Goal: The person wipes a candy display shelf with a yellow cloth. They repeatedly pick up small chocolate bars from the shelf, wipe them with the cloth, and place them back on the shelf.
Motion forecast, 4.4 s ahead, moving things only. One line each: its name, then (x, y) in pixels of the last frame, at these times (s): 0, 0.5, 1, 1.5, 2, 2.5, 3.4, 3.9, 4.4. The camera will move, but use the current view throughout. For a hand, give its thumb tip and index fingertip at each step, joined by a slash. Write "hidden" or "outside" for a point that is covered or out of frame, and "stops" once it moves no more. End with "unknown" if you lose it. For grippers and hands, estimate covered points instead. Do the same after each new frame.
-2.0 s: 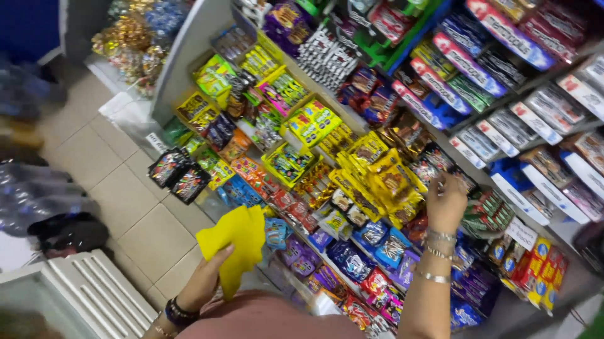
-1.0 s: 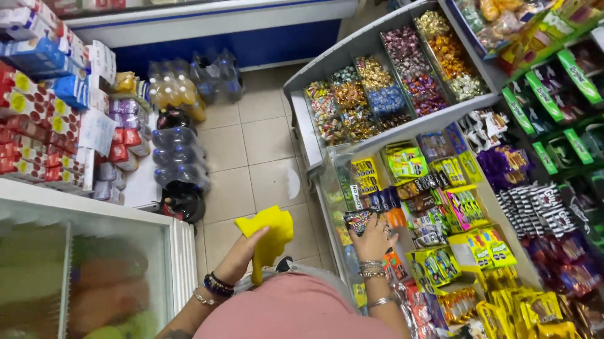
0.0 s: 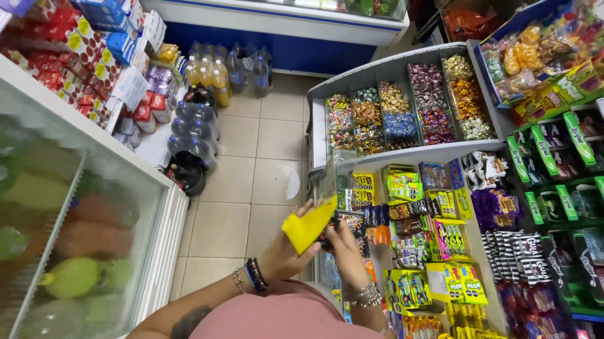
yellow cloth: (309, 226) (295, 224) (300, 225) (332, 236) (371, 275) (388, 326) (431, 326) (378, 311) (360, 303)
black Rocklets candy packet: (330, 234) (312, 253) (319, 246) (332, 263) hidden hidden outside outside outside
left hand: (318, 244)/(319, 210) (308, 241)/(307, 208) (318, 244)/(320, 210) (324, 214)/(343, 237) (371, 261)/(396, 272) outside/(411, 329) outside/(444, 336) (387, 319)/(383, 310) (367, 299)/(364, 296)
right hand: (328, 227)/(326, 216) (312, 247)/(302, 233) (314, 246)/(303, 232) (354, 261)/(362, 274) (365, 286)/(372, 251) outside/(430, 322) outside outside outside

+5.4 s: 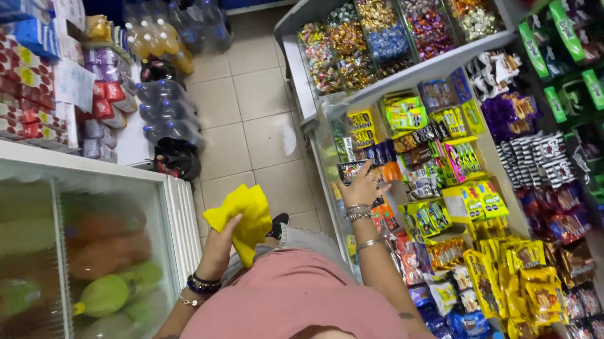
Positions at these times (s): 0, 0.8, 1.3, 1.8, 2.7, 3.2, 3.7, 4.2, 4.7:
yellow cloth: (243, 217) (245, 210) (264, 196) (270, 200) (279, 175) (314, 205) (353, 234) (415, 265) (401, 267)
black Rocklets candy packet: (354, 172) (352, 169) (312, 183) (295, 219) (259, 225) (325, 233) (386, 241) (449, 300) outside
left hand: (244, 210)/(235, 205) (244, 199)/(244, 197) (284, 206)/(277, 194) (288, 217)/(277, 177) (253, 186)/(285, 170) (323, 201)/(345, 192) (377, 250)/(388, 226) (426, 300)/(428, 272) (410, 286)/(403, 268)
right hand: (338, 180)/(371, 162) (353, 171)/(369, 167) (316, 177)/(322, 172) (297, 207)/(296, 213) (255, 226)/(246, 188) (315, 211)/(327, 174) (358, 249)/(426, 228) (440, 299)/(434, 306) (585, 333)/(595, 331)

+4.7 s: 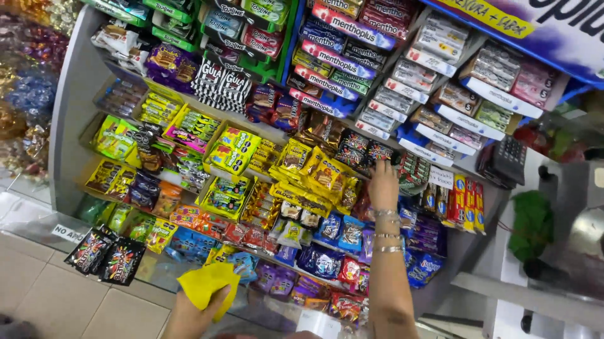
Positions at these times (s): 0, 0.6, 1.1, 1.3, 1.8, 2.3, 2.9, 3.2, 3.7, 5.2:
yellow cloth: (210, 284) (214, 280) (141, 300) outside outside outside outside outside (58, 261) outside
black Rocklets candy packet: (92, 250) (92, 250) (92, 250) (92, 250) (104, 236) (111, 234) (105, 236) (95, 239) (68, 263) outside
left hand: (227, 291)/(219, 278) (225, 283)/(227, 279) (144, 315)/(150, 291) outside/(85, 333) outside outside outside outside (35, 267)/(67, 248) outside
right hand: (371, 173)/(375, 165) (354, 151)/(355, 136) (239, 207)/(237, 197) (176, 239)/(178, 226) (104, 250)/(125, 210) (114, 243)/(128, 211) (106, 244)/(124, 212) (96, 251)/(114, 218) (77, 272)/(84, 242) outside

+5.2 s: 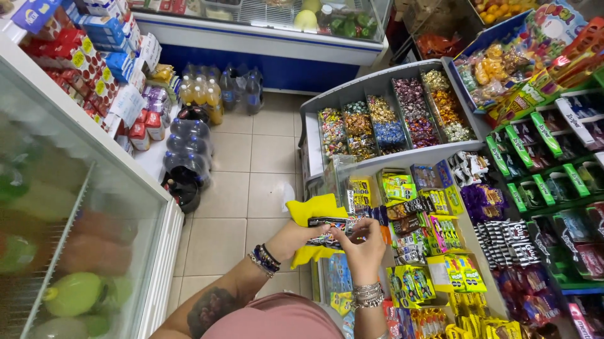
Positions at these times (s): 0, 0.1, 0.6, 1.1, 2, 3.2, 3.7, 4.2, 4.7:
yellow cloth: (314, 218) (311, 219) (307, 221) (316, 212) (354, 260) (411, 299) (394, 310) (358, 291) (287, 257)
black Rocklets candy packet: (332, 233) (326, 233) (333, 226) (313, 224) (354, 282) outside outside outside outside
left hand: (329, 228)/(331, 217) (326, 227)/(326, 214) (300, 201)/(322, 206) (310, 213)/(333, 211) (358, 259)/(375, 261) (425, 317)/(419, 301) (405, 324)/(395, 309) (358, 282)/(356, 285) (284, 239)/(285, 248)
right hand: (332, 229)/(352, 231) (329, 229)/(343, 241) (327, 233)/(334, 215) (308, 230)/(324, 201) (376, 262)/(368, 254) outside outside outside (339, 259)/(363, 254)

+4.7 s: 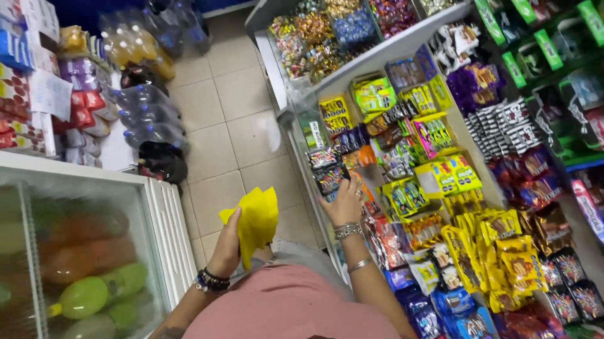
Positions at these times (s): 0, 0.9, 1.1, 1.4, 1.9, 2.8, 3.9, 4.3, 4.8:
yellow cloth: (253, 219) (220, 191) (231, 194) (255, 199) (246, 195) (247, 169) (253, 193) (299, 203) (256, 161)
black Rocklets candy packet: (331, 179) (337, 174) (335, 172) (288, 181) (245, 184) (254, 166) (239, 167) (311, 194) (263, 205)
left hand: (241, 205)/(252, 209) (204, 174)/(223, 174) (212, 176)/(236, 177) (242, 181)/(263, 181) (260, 180)/(264, 165) (234, 157)/(253, 152) (246, 172)/(281, 160) (286, 187)/(308, 196) (275, 178)/(277, 156)
right hand: (319, 196)/(343, 185) (329, 184)/(351, 175) (332, 180)/(350, 172) (289, 199)/(300, 167) (267, 204)/(251, 166) (286, 168)/(266, 155) (243, 162)/(237, 138) (346, 165)/(340, 163) (297, 209)/(303, 199)

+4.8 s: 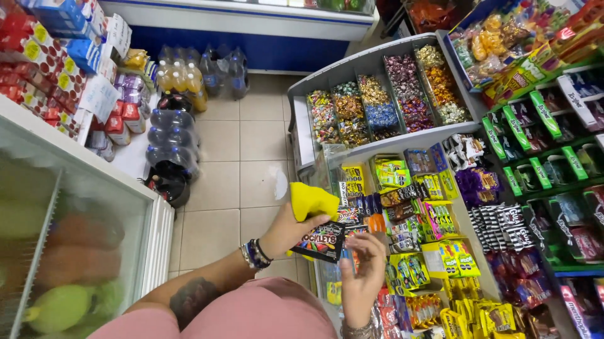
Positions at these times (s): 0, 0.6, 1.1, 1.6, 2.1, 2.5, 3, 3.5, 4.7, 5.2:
yellow cloth: (312, 202) (284, 206) (300, 240) (330, 264) (362, 271) (343, 276) (337, 287) (335, 293) (266, 271) (303, 239)
black Rocklets candy packet: (320, 241) (310, 252) (342, 253) (376, 255) (376, 286) (467, 333) outside outside hidden hidden
left hand: (329, 219)/(330, 202) (278, 200)/(296, 208) (301, 231)/(330, 241) (338, 265)/(346, 254) (381, 283)/(370, 273) (359, 280)/(347, 281) (352, 288)/(337, 291) (347, 286)/(334, 296) (246, 255)/(255, 247) (317, 258)/(318, 235)
right hand: (344, 252)/(349, 244) (322, 248)/(323, 248) (295, 242)/(311, 218) (375, 268)/(378, 251) (384, 292)/(384, 300) outside outside outside (359, 237)/(365, 241) (356, 240)/(355, 230)

